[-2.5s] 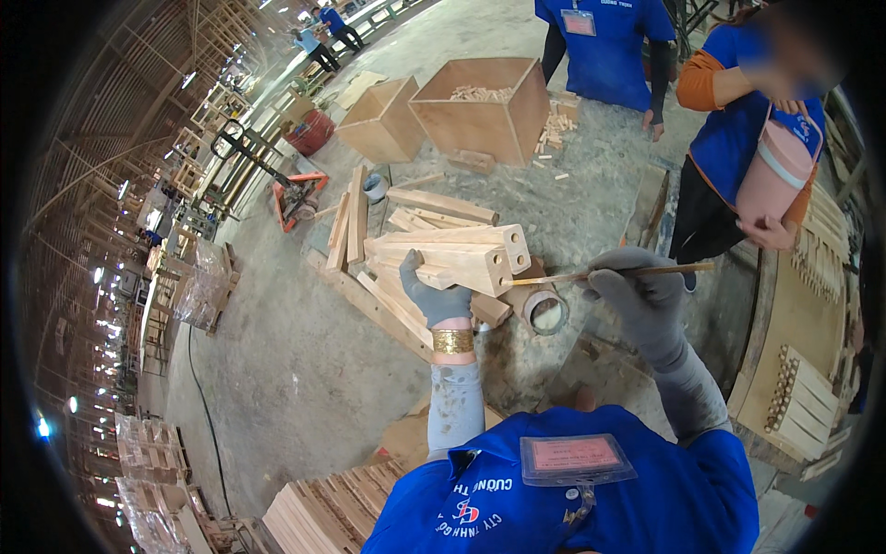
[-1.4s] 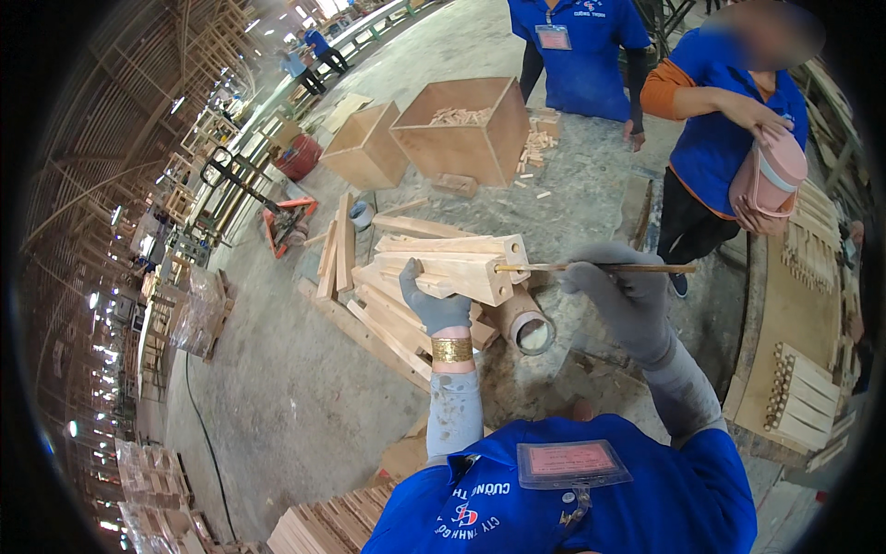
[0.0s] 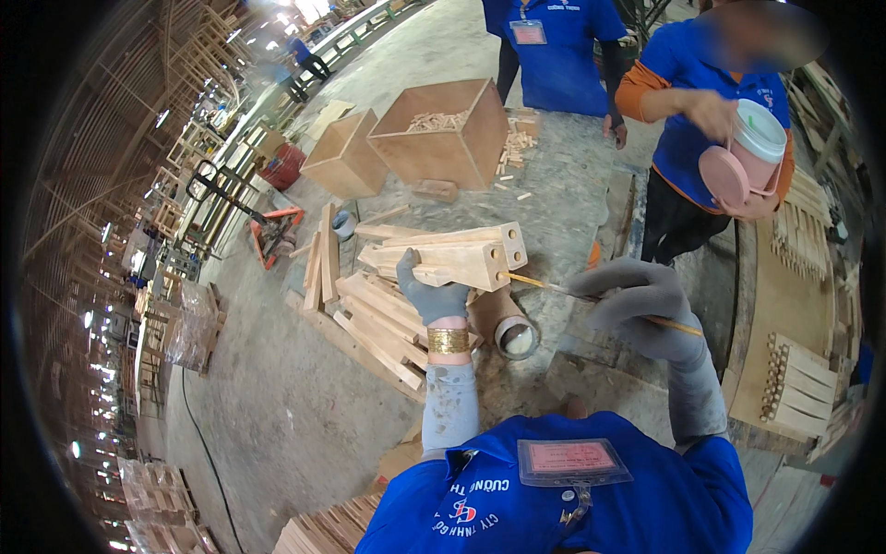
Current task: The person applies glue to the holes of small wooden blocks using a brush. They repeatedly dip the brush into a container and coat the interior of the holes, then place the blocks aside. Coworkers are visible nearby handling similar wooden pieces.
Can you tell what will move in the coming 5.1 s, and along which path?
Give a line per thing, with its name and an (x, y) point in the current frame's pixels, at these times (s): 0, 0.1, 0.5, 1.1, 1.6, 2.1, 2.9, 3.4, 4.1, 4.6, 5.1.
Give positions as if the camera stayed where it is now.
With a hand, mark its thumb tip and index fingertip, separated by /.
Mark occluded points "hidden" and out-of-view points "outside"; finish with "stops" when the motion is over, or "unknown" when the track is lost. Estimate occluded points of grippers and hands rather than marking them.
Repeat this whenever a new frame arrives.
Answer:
thin glue brush: (604, 302) (602, 297) (669, 275) (632, 346) (552, 351) stops
bundle of curved wooden pieces: (446, 258) (453, 253) (494, 238) (526, 233) (535, 217) stops
left hand: (465, 258)/(412, 246) (471, 252)/(421, 241) (513, 251)/(488, 228) (536, 234)/(528, 219) (448, 261)/(440, 243) (359, 349)/(350, 338) (374, 336)/(364, 326) (466, 332)/(469, 307) (478, 334)/(478, 319) (478, 317)/(471, 298) (477, 315)/(473, 298)
right hand: (603, 317)/(597, 321) (607, 309)/(601, 312) (676, 289)/(672, 276) (622, 352)/(620, 341) (546, 355)/(543, 348) (556, 362)/(552, 355) (544, 361)/(541, 355) (544, 360)/(540, 355) (547, 359)/(543, 355) (543, 368)/(539, 363) (551, 367)/(544, 356)

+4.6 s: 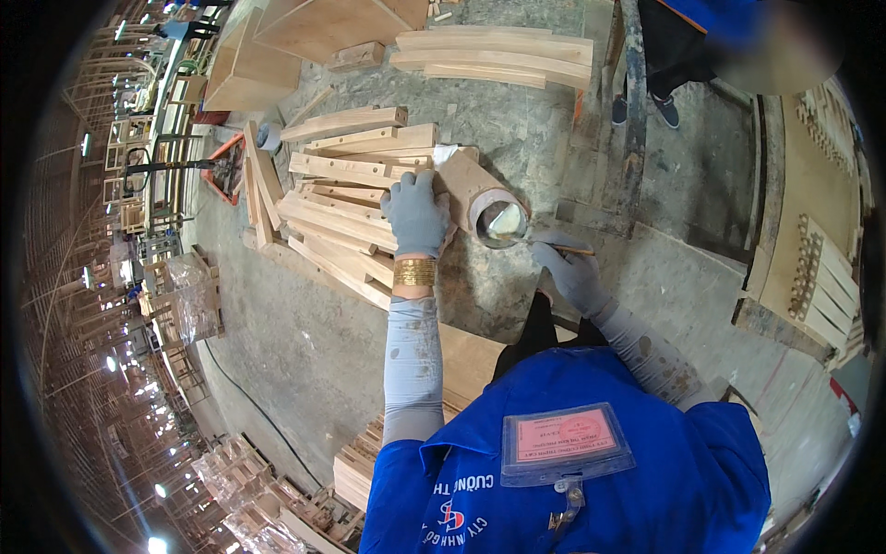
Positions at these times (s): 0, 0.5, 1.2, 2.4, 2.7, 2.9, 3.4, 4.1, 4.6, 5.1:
thin glue brush: (547, 245) (549, 237) (533, 260) (537, 242) (540, 240) (541, 239) (553, 234) (547, 245) (550, 241) (559, 244)
left hand: (443, 199)/(428, 177) (441, 196)/(430, 177) (442, 198)/(430, 177) (395, 193)/(371, 168) (352, 264)/(333, 243) (390, 281)/(372, 260) (398, 286)/(383, 267) (397, 289)/(384, 271) (396, 287)/(384, 266) (399, 278)/(387, 258)
right hand: (540, 254)/(534, 247) (550, 252)/(539, 237) (532, 268)/(528, 257) (532, 247)/(528, 235) (539, 247)/(535, 237) (540, 245)/(537, 235) (549, 240)/(544, 232) (549, 250)/(541, 241) (550, 249)/(543, 241) (576, 243)/(563, 237)

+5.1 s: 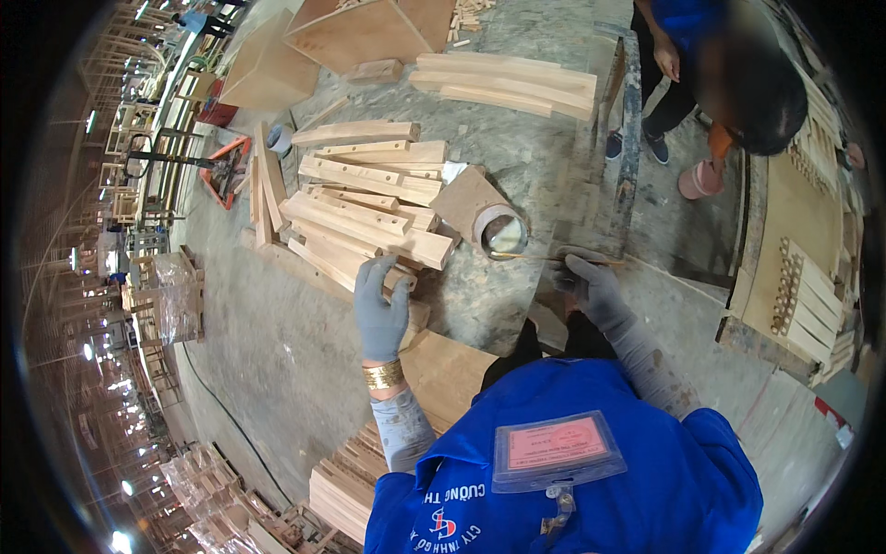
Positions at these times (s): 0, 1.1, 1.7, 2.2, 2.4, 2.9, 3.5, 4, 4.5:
thin glue brush: (556, 259) (564, 282) (584, 249) (583, 262) (607, 247) (449, 199) (422, 166) (395, 131) (166, 93)
curved wooden piece with drilled holes: (368, 227) (368, 227) (368, 227) (368, 227) (368, 227) (364, 226) (251, 257) (237, 342) (325, 360)
curved wooden piece with drilled holes: hidden hidden hidden hidden hidden (362, 175) (362, 175) (354, 169) (273, 168)
left hand: (405, 280)/(395, 259) (406, 279)/(396, 257) (403, 280)/(394, 259) (398, 282)/(388, 261) (379, 279)/(371, 259) (432, 257)/(435, 229) (214, 298)/(204, 286) (179, 420)/(172, 386) (249, 407)/(234, 380)
right hand: (573, 258)/(561, 252) (553, 290)/(543, 281) (585, 255)/(580, 241) (585, 276)/(579, 261) (606, 255)/(601, 242) (445, 212)/(437, 193) (426, 196)/(413, 168) (408, 173)/(392, 146) (159, 173)/(166, 114)

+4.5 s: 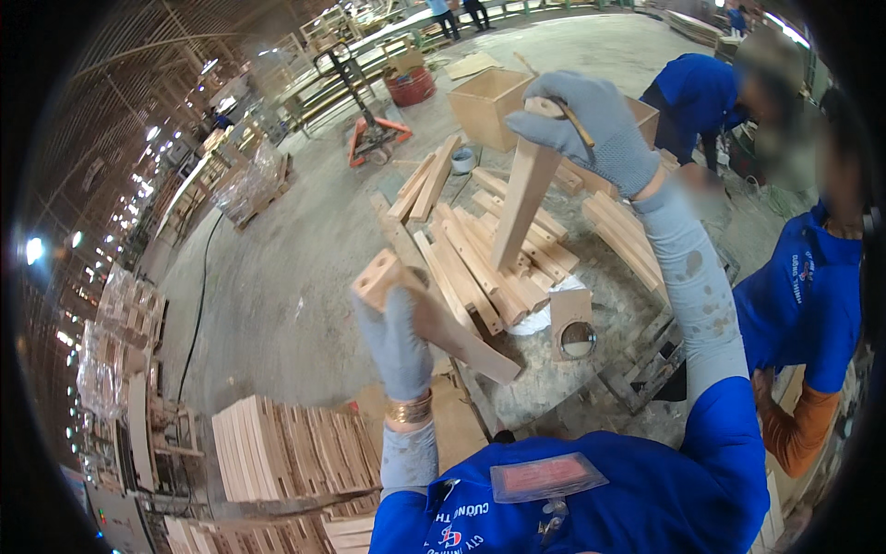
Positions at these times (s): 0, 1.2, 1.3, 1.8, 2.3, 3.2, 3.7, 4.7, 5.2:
thin glue brush: (558, 104) (584, 350) (626, 332) (592, 340) (612, 341) (623, 234) (508, 252) (507, 247) (459, 266)
curved wooden piece with drilled holes: (432, 319) (482, 357) (467, 367) (472, 356) (469, 356) (497, 341) (500, 339) stops
curved wooden piece with drilled holes: (526, 187) (505, 337) (500, 353) (505, 344) (504, 344) (526, 327) (528, 327) (530, 329) (534, 341)
left hand: (393, 289)/(386, 265) (522, 359)/(479, 321) (514, 365)/(469, 329) (517, 360)/(472, 318) (516, 362)/(468, 310) (534, 354)/(501, 316) (536, 356)/(503, 316) stops
right hand: (520, 129)/(537, 106) (567, 343)/(561, 317) (601, 326)/(596, 309) (584, 334)/(591, 342) (606, 338)/(599, 350) (613, 212)/(607, 235) (491, 291)/(520, 281) (493, 295)/(502, 282) (462, 311)/(482, 295)

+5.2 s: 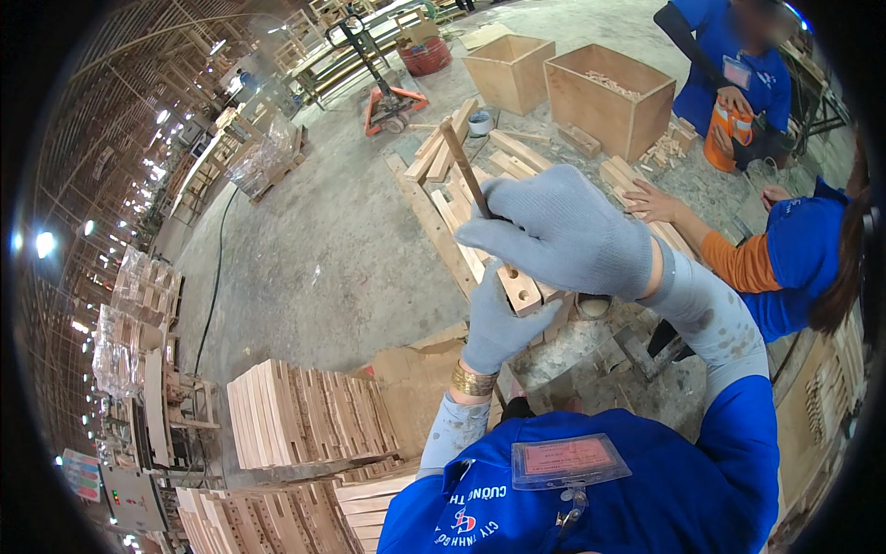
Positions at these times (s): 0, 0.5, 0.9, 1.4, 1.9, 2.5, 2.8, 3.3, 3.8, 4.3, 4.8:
thin glue brush: (475, 194) (620, 219) (604, 298) (640, 276) (638, 196) (587, 189) (593, 190) (508, 209) (630, 230) (679, 198) (671, 197)
curved wooden piece with drilled holes: (521, 292) (514, 291) (512, 293) (511, 294) (518, 288) (518, 286) (522, 284) (524, 291) (514, 290) (501, 301) (477, 318)
curved wooden piece with drilled holes: (551, 291) (543, 278) (542, 282) (542, 282) (547, 275) (546, 272) (551, 268) (546, 271) (542, 275) (534, 293) (519, 306)
left hand: (559, 302)/(523, 255) (552, 301)/(516, 260) (551, 303)/(512, 259) (551, 303)/(513, 259) (555, 297)/(521, 257) (556, 298)/(520, 257) (559, 296)/(524, 253) (560, 297)/(525, 244) (554, 298)/(519, 258) (533, 309)/(495, 267) (522, 327)/(488, 291)
right hand: (478, 238)/(498, 225) (602, 227)/(610, 228) (596, 291)/(604, 297) (636, 271)/(628, 284) (597, 225)/(595, 214) (556, 234)/(551, 212) (552, 238)/(548, 216) (501, 261)/(525, 249) (636, 233)/(629, 247) (649, 268)/(653, 262) (657, 199)/(658, 199)

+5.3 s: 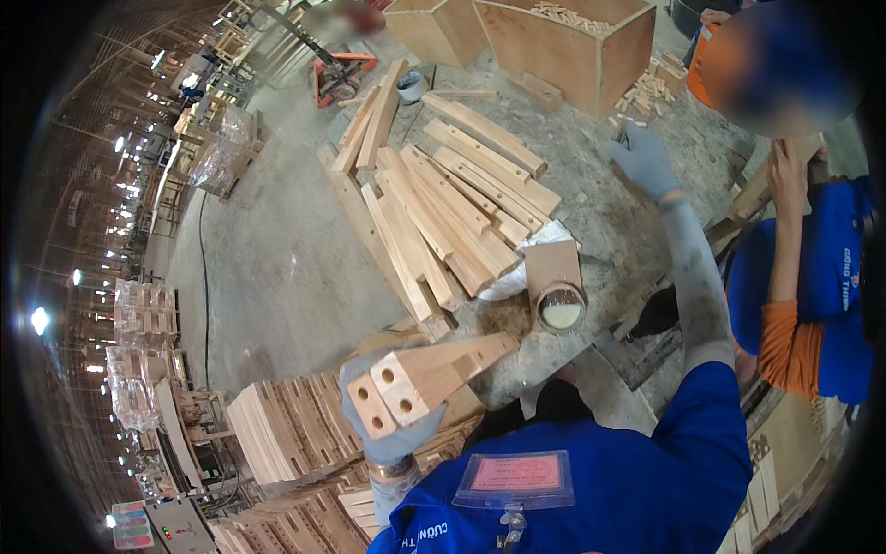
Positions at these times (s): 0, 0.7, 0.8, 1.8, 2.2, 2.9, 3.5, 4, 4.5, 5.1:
thin glue brush: (626, 141) (577, 322) (579, 323) (400, 473) (349, 493) (266, 433) (575, 398) (505, 354) (421, 294) (596, 348)
curved wooden piece with drilled holes: (385, 402) (417, 380) (418, 381) (435, 352) (434, 355) (437, 358) (422, 356) (443, 344) (402, 294) (345, 322)
curved wooden piece with drilled holes: (436, 374) (450, 357) (451, 358) (466, 332) (463, 334) (469, 341) (452, 333) (460, 309) (435, 269) (380, 303)
left hand: (444, 393)/(411, 360) (474, 380)/(413, 341) (473, 380)/(413, 341) (484, 364)/(426, 317) (482, 364)/(426, 318) (486, 366)/(431, 322) (472, 363)/(411, 324) (455, 405)/(444, 310) (455, 360)/(442, 328) (325, 343)/(378, 284)
right hand: (614, 142)/(618, 143) (575, 308)/(579, 306) (578, 310)/(581, 308) (380, 458)/(389, 438) (358, 464)/(364, 449) (304, 429)/(314, 388) (559, 375)/(568, 324) (462, 371)/(513, 306) (386, 327)/(447, 224) (592, 330)/(592, 324)

